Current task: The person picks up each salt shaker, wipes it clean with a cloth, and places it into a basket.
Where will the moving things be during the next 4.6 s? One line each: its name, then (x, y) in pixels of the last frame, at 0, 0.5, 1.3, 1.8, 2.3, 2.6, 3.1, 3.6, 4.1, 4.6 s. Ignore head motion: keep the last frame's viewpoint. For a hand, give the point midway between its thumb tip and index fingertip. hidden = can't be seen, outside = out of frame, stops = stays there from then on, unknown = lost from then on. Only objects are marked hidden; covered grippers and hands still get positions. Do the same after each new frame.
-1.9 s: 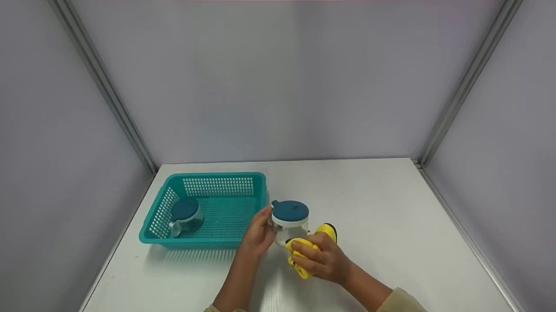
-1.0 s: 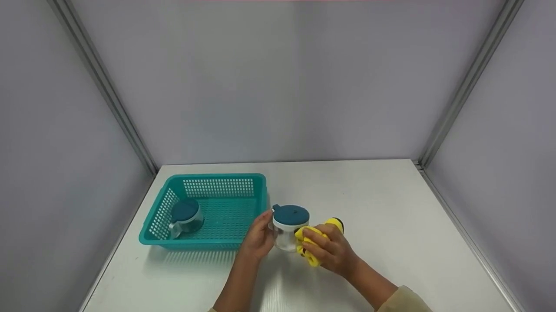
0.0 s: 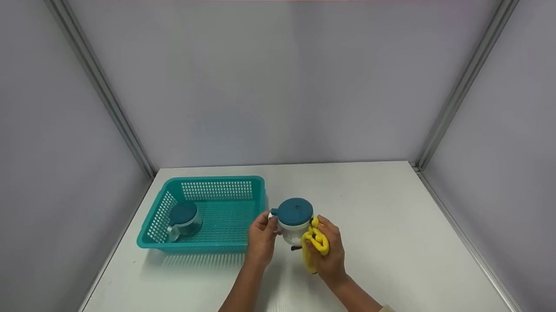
glass shaker jar with blue lid: (295, 221) (295, 221) (294, 224) (293, 229) (296, 231) (295, 230) (296, 229) (294, 229) (292, 230) (294, 236)
yellow cloth with dark trim: (315, 244) (320, 241) (323, 235) (317, 236) (321, 233) (322, 234) (324, 233) (320, 235) (311, 232) (305, 229)
left hand: (276, 214) (276, 217) (279, 221) (281, 226) (281, 227) (280, 226) (279, 225) (278, 224) (281, 225) (286, 228)
right hand: (312, 233) (319, 221) (310, 222) (296, 219) (305, 210) (312, 205) (324, 203) (310, 211) (293, 225) (287, 216)

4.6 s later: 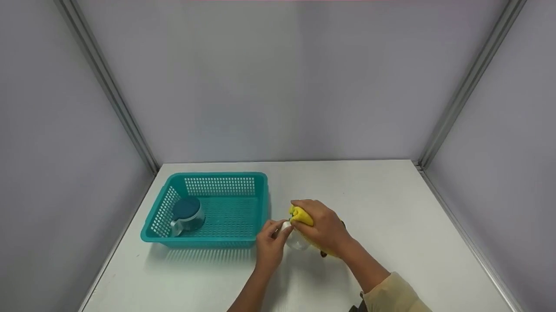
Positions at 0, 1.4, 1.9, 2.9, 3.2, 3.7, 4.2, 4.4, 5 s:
glass shaker jar with blue lid: (297, 232) (300, 226) (302, 230) (296, 224) (295, 224) (298, 219) (295, 217) (296, 218) (301, 207)
yellow cloth with dark trim: (308, 225) (321, 230) (323, 233) (309, 225) (310, 226) (310, 231) (308, 243) (310, 240) (309, 229)
left hand: (289, 224) (284, 219) (290, 225) (288, 222) (286, 222) (281, 218) (276, 213) (278, 215) (281, 204)
right hand: (290, 213) (326, 203) (328, 208) (300, 216) (294, 218) (284, 233) (278, 247) (281, 242) (282, 229)

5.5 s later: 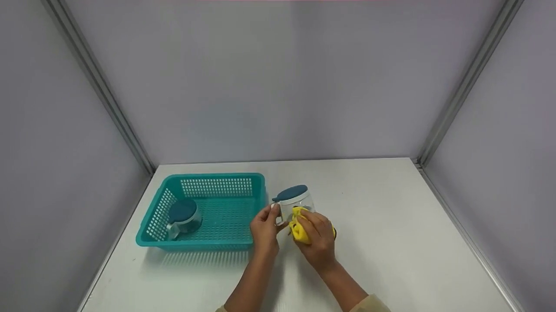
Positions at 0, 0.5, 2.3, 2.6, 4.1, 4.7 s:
glass shaker jar with blue lid: (295, 204) (298, 212) (312, 222) (312, 221) (311, 218) (303, 214)
yellow cloth with dark trim: (306, 229) (319, 229) hidden hidden (319, 250) (319, 239)
left hand: (276, 205) (279, 210) (293, 222) (294, 222) (294, 220) (288, 219)
right hand: (294, 223) (327, 205) unknown

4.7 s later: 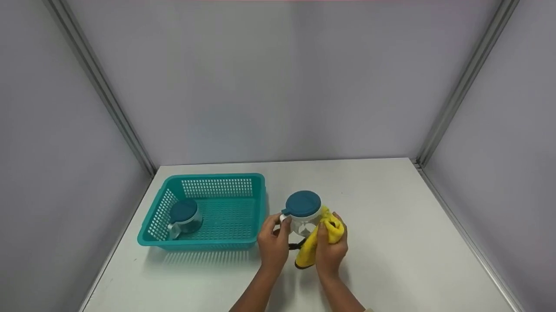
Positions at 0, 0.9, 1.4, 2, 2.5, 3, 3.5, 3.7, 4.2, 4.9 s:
yellow cloth with dark trim: (318, 237) (306, 239) (300, 243) (308, 247) (314, 233) (320, 228) (322, 227) (324, 228) (327, 226) (326, 222)
right hand: (327, 220) (297, 234) (285, 239) (289, 242) (307, 226) (321, 212) (323, 204) (323, 200) (316, 196) (310, 197)

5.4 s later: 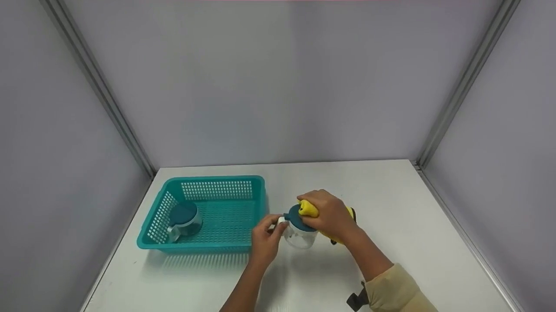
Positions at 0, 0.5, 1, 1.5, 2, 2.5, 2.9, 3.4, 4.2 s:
glass shaker jar with blue lid: (301, 227) (299, 231) (297, 233) (298, 218) stops
yellow cloth with dark trim: (321, 215) (312, 218) (312, 222) (310, 228) (307, 240) (308, 246) (312, 240) (312, 232) (314, 230)
left hand: (285, 221) (287, 221) (284, 220) (280, 218) (277, 215) stops
right hand: (298, 208) (286, 218) (283, 225) (279, 231) (276, 244) (278, 253) (288, 243) (306, 226) (311, 219)

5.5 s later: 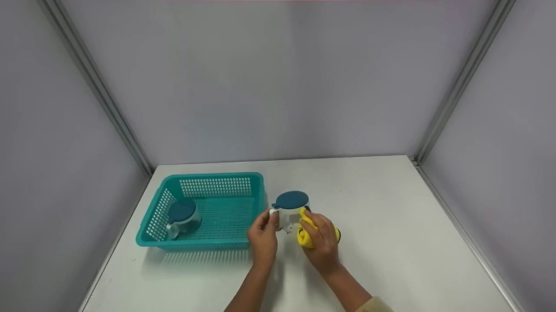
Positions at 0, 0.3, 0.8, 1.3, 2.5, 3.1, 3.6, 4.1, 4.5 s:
glass shaker jar with blue lid: (292, 211) (294, 211) (296, 210) (295, 212) (297, 216) (301, 222) (301, 224) (298, 223) (291, 214)
yellow cloth with dark trim: (310, 232) (310, 230) (305, 238) (316, 228) (320, 232) (324, 233) (323, 233) (320, 233) (313, 232)
left hand: (273, 210) (274, 210) (276, 210) (272, 208) (280, 213) (283, 217) (284, 221) (281, 219) (274, 213)
right hand: (299, 226) (300, 225) (290, 236) (310, 220) (319, 213) (321, 208) (322, 207) (319, 204) (311, 211)

